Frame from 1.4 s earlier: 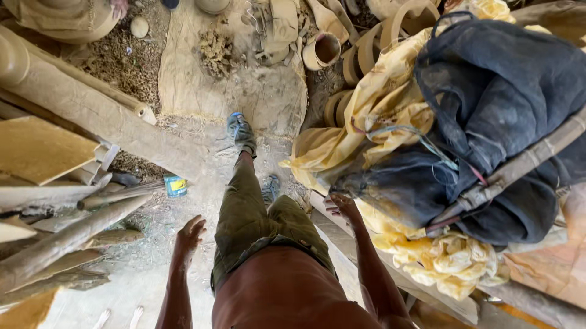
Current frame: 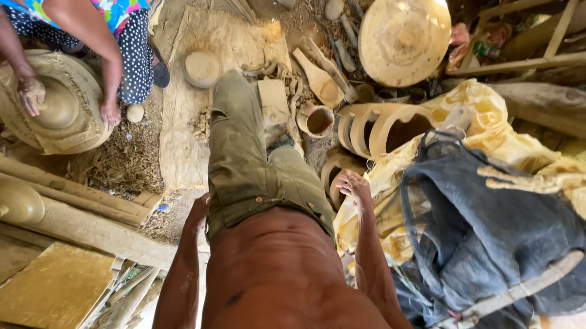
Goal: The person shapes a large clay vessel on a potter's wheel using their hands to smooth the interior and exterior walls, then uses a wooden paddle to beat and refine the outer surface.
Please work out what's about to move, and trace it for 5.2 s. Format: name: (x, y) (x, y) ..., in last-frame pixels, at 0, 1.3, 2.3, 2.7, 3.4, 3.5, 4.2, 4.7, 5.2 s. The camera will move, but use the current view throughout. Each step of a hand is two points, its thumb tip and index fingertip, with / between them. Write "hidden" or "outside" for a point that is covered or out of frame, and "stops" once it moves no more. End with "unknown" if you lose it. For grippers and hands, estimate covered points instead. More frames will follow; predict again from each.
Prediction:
large hollow clay cylinder vessel: hidden hidden outside outside outside outside outside outside (395, 40)
left hand: (220, 187)/(223, 182) outside outside outside outside outside outside outside outside
right hand: (347, 168)/(343, 169) outside outside outside outside outside outside (386, 53)/(375, 54) (395, 88)/(386, 88)

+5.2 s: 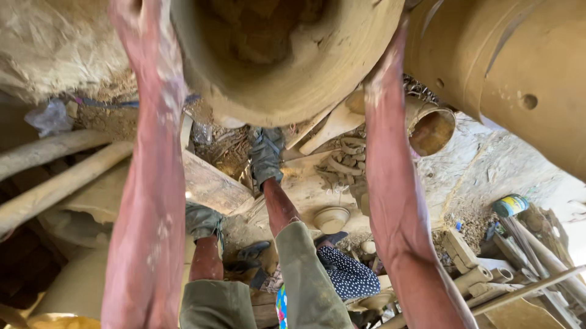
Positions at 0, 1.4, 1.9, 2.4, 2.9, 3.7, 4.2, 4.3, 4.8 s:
large hollow clay cylinder vessel: (286, 46) outside outside (273, 26) outside outside (281, 75) (281, 75) (273, 53)
left hand: outside outside outside (192, 159)/(178, 143) (293, 157)/(298, 141) (250, 57)/(281, 53) (185, 85)/(175, 54) (196, 73)/outside (189, 58)/outside
right hand: (405, 15)/(383, 8) outside/(409, 0) (393, 2)/(400, 16) (378, 24)/(393, 1) outside (445, 174)/(455, 114) (406, 219)/(408, 191) (359, 177)/(353, 170) (312, 159)/(326, 151)

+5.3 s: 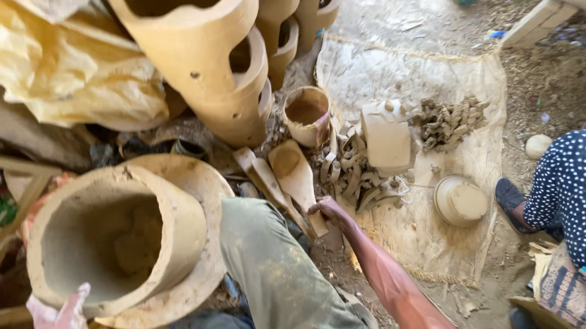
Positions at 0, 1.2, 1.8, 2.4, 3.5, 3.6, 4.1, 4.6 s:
large hollow clay cylinder vessel: (114, 239) (93, 248) (99, 244) (89, 253) (84, 258) (83, 253) (79, 256) (74, 257)
broad wooden paddle: (297, 181) (280, 171) (209, 230) (222, 208) (261, 159) (277, 167) (267, 163) (280, 148)
round potter's wheel: (209, 233) (209, 233) (209, 233) (208, 251) (207, 242) (207, 239) (207, 238) (204, 234)
left hand: (89, 289)/(50, 278) (100, 291)/(44, 302) (94, 295)/(43, 298) (93, 301)/(31, 308) (80, 308)/(18, 308) (79, 310)/(18, 307) (87, 308)/(27, 321) (65, 307)/(12, 305)
right hand: (307, 211)/(310, 205) (241, 194)/(243, 188) (209, 262)/(223, 233) (220, 257)/(223, 217) (231, 221)/(234, 206) (226, 213)/(230, 213) (218, 223)/(224, 212) (214, 209)/(223, 199)

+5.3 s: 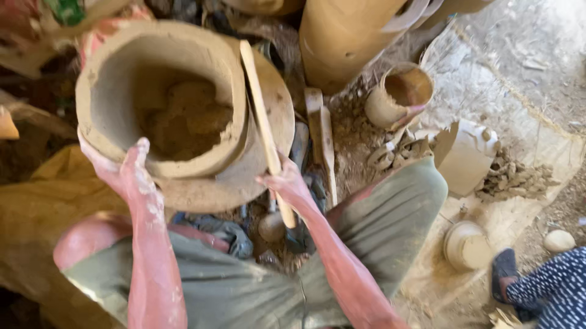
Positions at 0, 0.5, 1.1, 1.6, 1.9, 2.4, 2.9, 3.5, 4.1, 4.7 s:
large hollow clay cylinder vessel: (163, 99) (161, 99) (160, 98) (160, 83) (164, 83) (172, 80) (170, 84) (176, 84) (183, 87) (181, 82)
broad wooden paddle: (266, 130) (269, 124) (314, 98) (327, 92) (259, 116) (264, 115) (260, 118) (380, 70) (312, 86) (317, 87)
round potter's wheel: (245, 164) (246, 167) (252, 150) (252, 140) (241, 158) (244, 158) (240, 161) (253, 143) (259, 143) (262, 138)
left hand: (145, 141)/(82, 121) (126, 132)/(70, 123) (145, 144)/(85, 115) (152, 133)/(88, 121) (151, 138)/(88, 109) (144, 124)/(82, 91) (158, 136)/(94, 114) (231, 142)/(218, 122) (227, 141)/(214, 126) (230, 138)/(223, 124)
right hand: (257, 179)/(276, 147) (260, 171)/(276, 137) (284, 161)/(288, 145) (288, 153)/(291, 140) (269, 162)/(283, 143) (258, 169)/(275, 129) (255, 170)/(271, 136) (334, 124)/(345, 108) (287, 130)/(291, 124) (293, 130)/(301, 118)

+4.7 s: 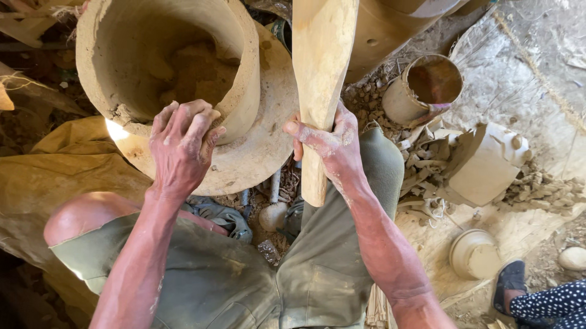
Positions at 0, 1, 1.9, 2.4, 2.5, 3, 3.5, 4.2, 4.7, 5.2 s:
large hollow clay cylinder vessel: (168, 64) (230, 75) (167, 58) (174, 56) (172, 58) (181, 55) (178, 63) (178, 67) (181, 60) (193, 67)
broad wooden paddle: (321, 78) (340, 48) (480, 88) (389, 90) (358, 97) (289, 113) (273, 109) (348, 89) (361, 88) (359, 112)
round potter's wheel: (256, 133) (281, 151) (250, 143) (255, 142) (252, 145) (245, 159) (228, 171) (227, 162) (231, 161) (239, 165)
left hand: (223, 129)/(214, 113) (224, 131)/(219, 120) (155, 115)/(99, 97) (146, 100)/(93, 85) (139, 99)/(95, 78) (166, 105)/(101, 84) (157, 105)/(98, 76) (156, 106)/(101, 64) (170, 107)/(100, 86) (171, 113)/(108, 70)
right hand: (290, 127)/(301, 113) (309, 133)/(318, 92) (362, 122)/(374, 112) (315, 137)/(328, 122) (304, 125)/(301, 121) (269, 152)/(295, 125) (258, 151)/(285, 123) (304, 153)/(317, 132) (309, 140)/(321, 119) (301, 146)/(314, 134)

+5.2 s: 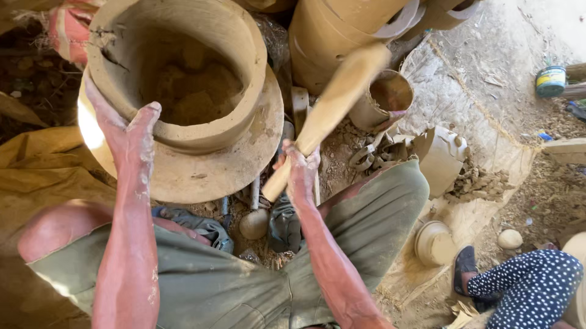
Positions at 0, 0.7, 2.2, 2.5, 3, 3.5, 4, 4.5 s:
large hollow clay cylinder vessel: (178, 71) (181, 65) (190, 72) (193, 76) (202, 77) (204, 77) (195, 81) (195, 84)
broad wooden paddle: (330, 114) (269, 114) (279, 121) (377, 119) (326, 119) (282, 124) (276, 121) (266, 143)
round potter's wheel: (229, 160) (227, 164) (233, 172) (243, 166) (246, 162) (245, 166) (230, 179) (241, 176)
left hand: (156, 114)/(91, 71) (162, 110)/(97, 75) (160, 115)/(100, 73) (165, 125)/(102, 86) (164, 118)/(109, 72) (177, 127)/(118, 87) (162, 121)/(106, 73) (165, 124)/(108, 86)
right hand: (280, 146)/(290, 136) (253, 164)/(265, 147) (261, 170)/(283, 138) (316, 136)/(335, 129) (286, 165)/(306, 136) (263, 177)/(286, 151) (261, 174)/(290, 137) (250, 189)/(275, 159)

